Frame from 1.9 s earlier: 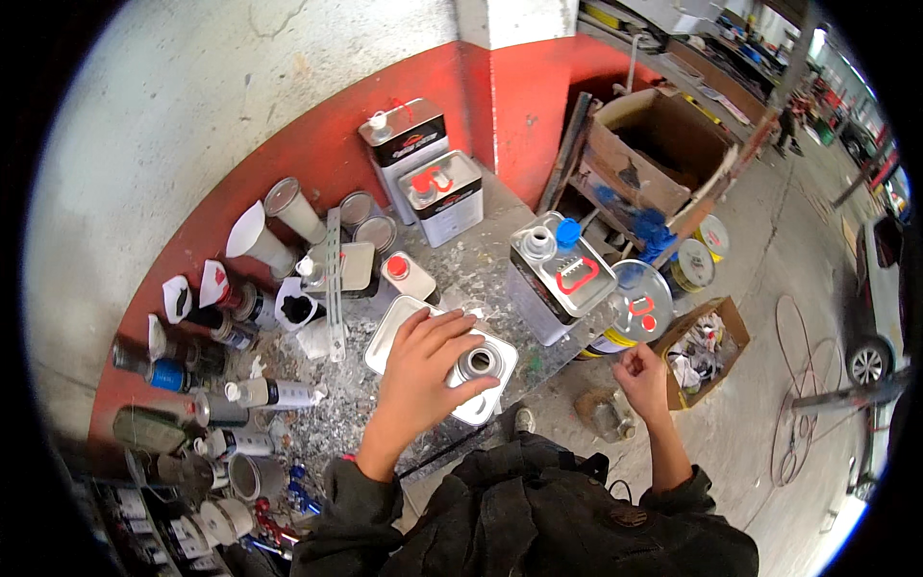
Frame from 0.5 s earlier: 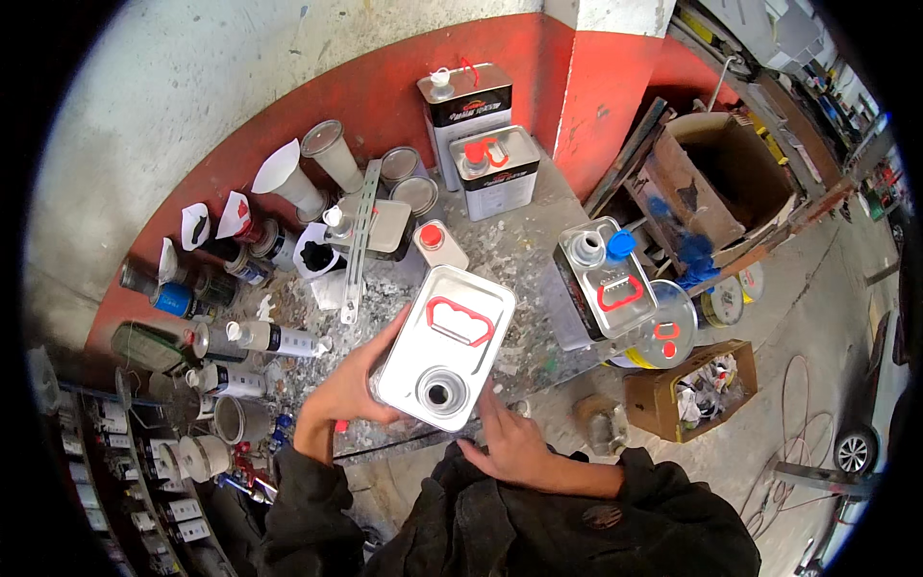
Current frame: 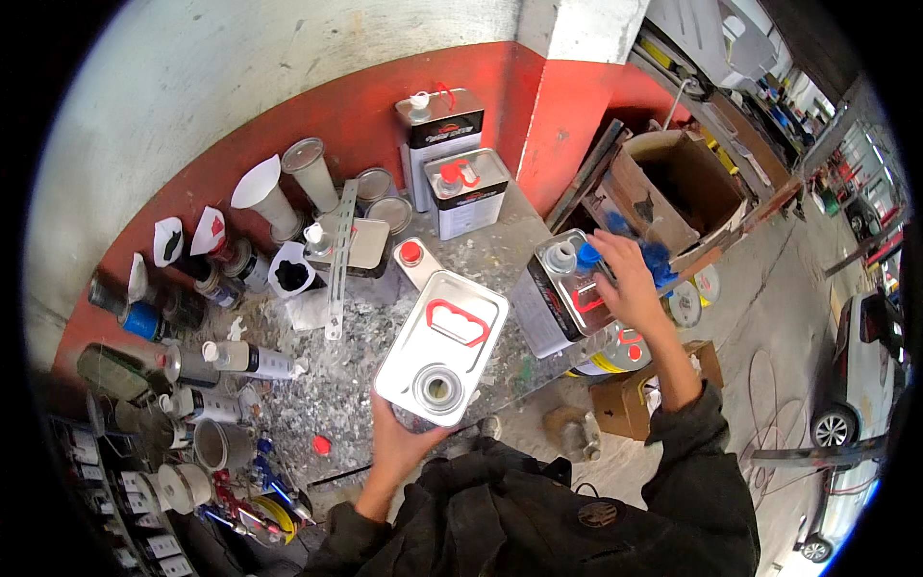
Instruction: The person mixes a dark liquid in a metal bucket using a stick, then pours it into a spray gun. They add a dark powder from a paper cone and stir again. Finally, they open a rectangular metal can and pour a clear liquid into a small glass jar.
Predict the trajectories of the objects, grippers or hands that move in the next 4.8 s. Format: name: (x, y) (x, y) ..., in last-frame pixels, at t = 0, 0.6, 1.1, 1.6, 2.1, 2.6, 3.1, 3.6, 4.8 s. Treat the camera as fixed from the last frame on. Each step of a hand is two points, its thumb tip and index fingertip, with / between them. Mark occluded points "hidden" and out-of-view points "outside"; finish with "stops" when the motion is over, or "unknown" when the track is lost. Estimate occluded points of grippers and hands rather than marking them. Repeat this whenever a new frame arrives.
large rectangular metal can with red handle: (438, 351) (473, 340) (478, 341) (483, 345) (489, 341) (497, 347) (459, 364) (411, 372) (359, 429)
small clear cup: hidden hidden hidden (333, 347) (333, 347) (330, 347) (301, 407) (300, 482) (295, 530)
left hand: (452, 425)/(392, 370) (464, 409)/(399, 377) (458, 424)/(404, 386) (469, 405)/(407, 364) (439, 400)/(411, 350) (361, 351)/(325, 339) (334, 406)/(301, 387) (339, 477)/(299, 459) (345, 507)/(297, 495)
right hand: (600, 274)/(596, 243) (590, 248)/(588, 222) (605, 261)/(598, 216) (527, 356)/(516, 307) (548, 362)/(534, 313) (543, 358)/(522, 312) (506, 405)/(479, 340) (468, 408)/(433, 311) (417, 427)/(332, 366)

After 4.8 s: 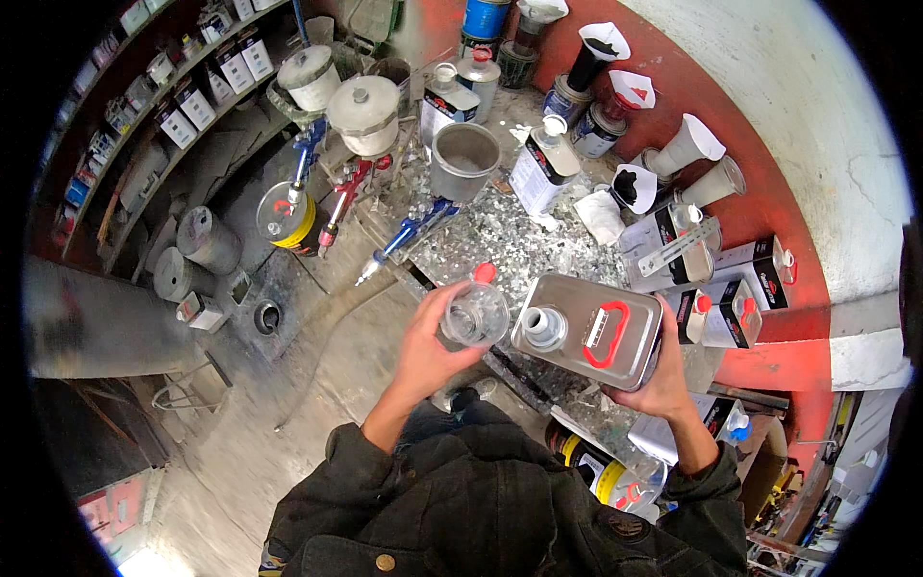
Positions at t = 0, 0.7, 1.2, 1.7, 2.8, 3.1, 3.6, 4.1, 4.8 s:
large rectangular metal can with red handle: (588, 332) (526, 326) (497, 329) (489, 331) (493, 332) (492, 333) (494, 332) (501, 332) (605, 347)
small clear cup: (475, 316) (423, 314) (407, 327) hidden (401, 331) (401, 333) (406, 331) (414, 329) (516, 318)
left hand: (482, 346)/(466, 284) (451, 341)/(437, 289) (438, 351)/(420, 305) unknown
right hand: (614, 386)/(660, 295) (564, 372)/(578, 277) (539, 371)/(534, 279) (530, 371)/(521, 282) (535, 372)/(526, 281) (537, 373)/(526, 283) (539, 374)/(530, 282) (542, 375)/(535, 281) (627, 406)/(672, 314)

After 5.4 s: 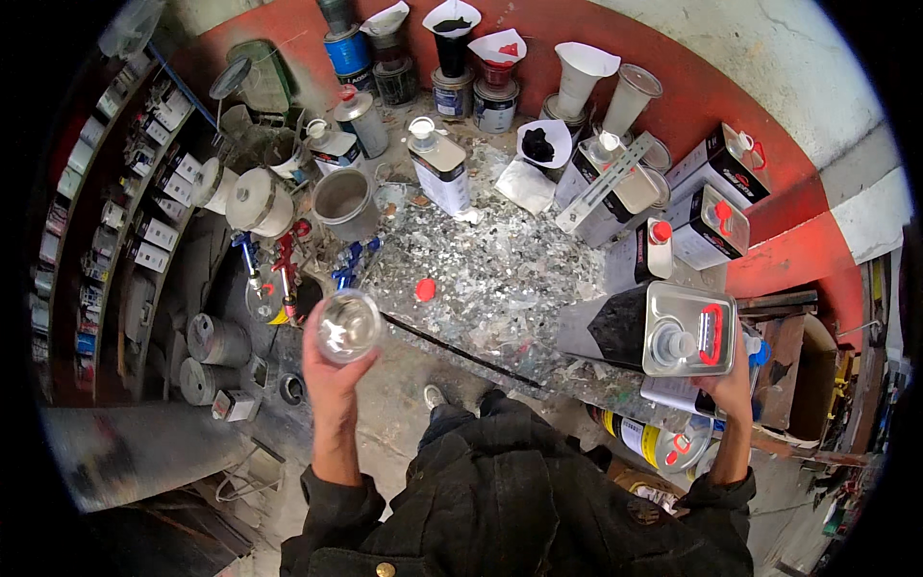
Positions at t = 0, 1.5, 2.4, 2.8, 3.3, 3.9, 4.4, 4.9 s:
small clear cup: (346, 326) (233, 334) (218, 344) (221, 351) (219, 352) (226, 340) (225, 338) (227, 329)
workbench drawer: (464, 359) (452, 358) (439, 366) stops
white paper cone strainer: hidden hidden (394, 323) (401, 326) (402, 326) (411, 362) (414, 307) (341, 178)
left hand: (376, 355)/(326, 301) (244, 354)/(223, 305) (231, 363)/(205, 320) (235, 370)/(208, 330) (235, 372)/(207, 331) (239, 366)/(215, 321) (239, 360)/(216, 314) (242, 354)/(220, 306)
right hand: (689, 382)/(720, 307) (458, 387)/(459, 378) (390, 344)/(397, 340) (399, 344)/(405, 341) (404, 343)/(409, 341) (430, 367)/(435, 364) (450, 331)/(455, 330) (357, 215)/(361, 205)

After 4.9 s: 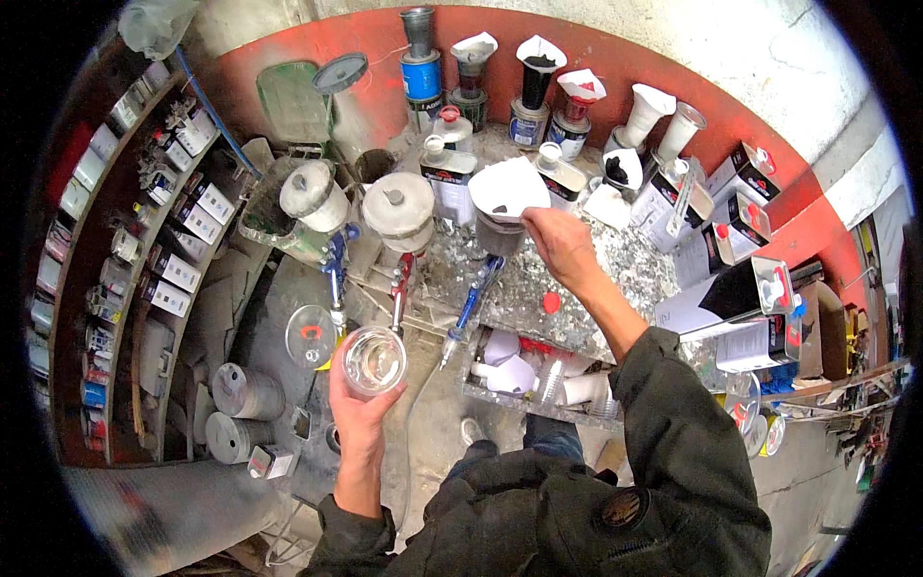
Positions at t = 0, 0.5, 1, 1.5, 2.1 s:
small clear cup: (374, 361) (430, 209) (464, 162) (469, 165) (469, 177)
left hand: (406, 387)/(355, 335) (460, 239)/(420, 184) (481, 190)/(454, 141) (478, 194)/(462, 143) (469, 204)/(462, 149)
right hand: (525, 227)/(529, 218) (592, 256)/(599, 234) (636, 306)/(644, 287) (641, 318)/(648, 302) (645, 316)/(650, 301)

